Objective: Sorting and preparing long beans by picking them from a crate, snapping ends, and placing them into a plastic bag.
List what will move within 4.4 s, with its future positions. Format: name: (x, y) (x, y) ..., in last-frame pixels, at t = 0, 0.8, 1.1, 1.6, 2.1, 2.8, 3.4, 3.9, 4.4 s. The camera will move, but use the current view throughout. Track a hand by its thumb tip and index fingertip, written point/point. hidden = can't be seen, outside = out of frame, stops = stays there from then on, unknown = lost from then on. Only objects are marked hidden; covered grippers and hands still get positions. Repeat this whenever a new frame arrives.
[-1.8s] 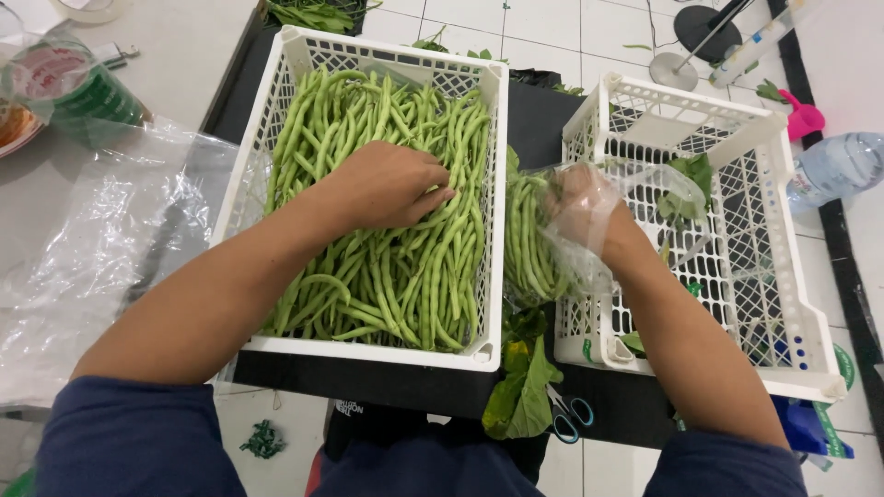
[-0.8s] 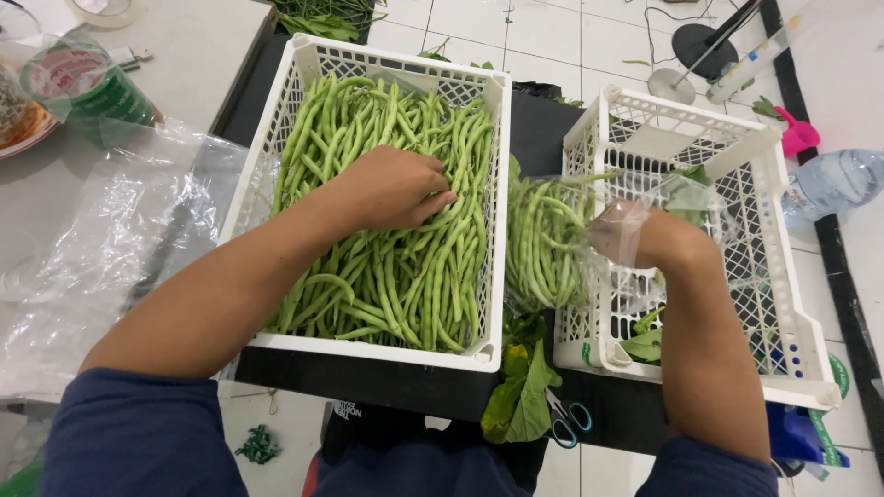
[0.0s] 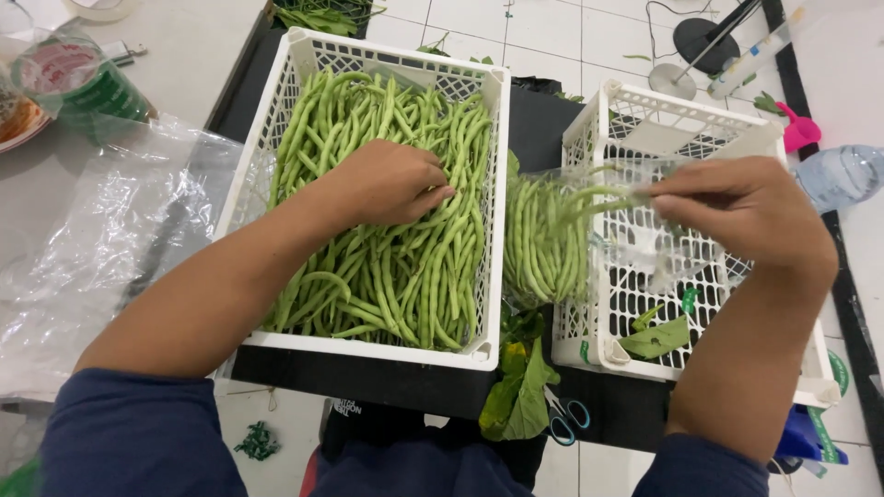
first small bunch of green beans: (594, 204) (601, 142) (520, 208) (497, 173) (459, 182) (447, 184) hidden hidden hidden
left hand: (451, 195)/(419, 204) (487, 233)/(483, 199) (512, 241)/(522, 177) (460, 193)/(475, 184) (440, 193)/(449, 181) (435, 212)/(436, 196) (445, 231)/(470, 162) (447, 229)/(476, 194) (432, 249)/(475, 166)
right hand: (659, 209)/(644, 191) (700, 149)/(684, 158) (542, 205)/(545, 202) (638, 167)/(633, 186) (569, 237)/(551, 202) (537, 219)/(560, 188) (550, 219)/(557, 199) (588, 242)/(564, 227) (589, 237)/(581, 227)

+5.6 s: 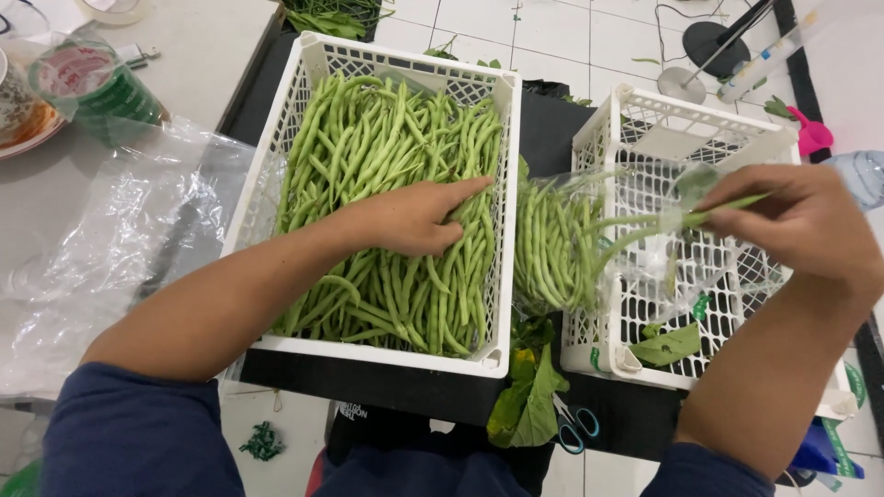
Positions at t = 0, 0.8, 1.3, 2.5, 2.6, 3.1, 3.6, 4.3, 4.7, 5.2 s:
pair of long green beans: (655, 224) (786, 82) (515, 202) (467, 167) (468, 164) hidden hidden hidden hidden hidden
left hand: (458, 232)/(493, 178) (474, 207)/(487, 186) (501, 228)/(515, 214) (469, 178)/(482, 155) (465, 188)/(474, 140) (453, 211)/(479, 149) (479, 211)/(465, 150) (481, 215)/(489, 176) stops
right hand: (708, 217)/(700, 210) outside (539, 206)/(521, 194) (540, 238)/(556, 228) (538, 235)/(556, 227) (535, 225)/(564, 211) (551, 227)/(553, 218) (561, 220)/(563, 220) (556, 231)/(559, 240) (558, 239)/(562, 246)

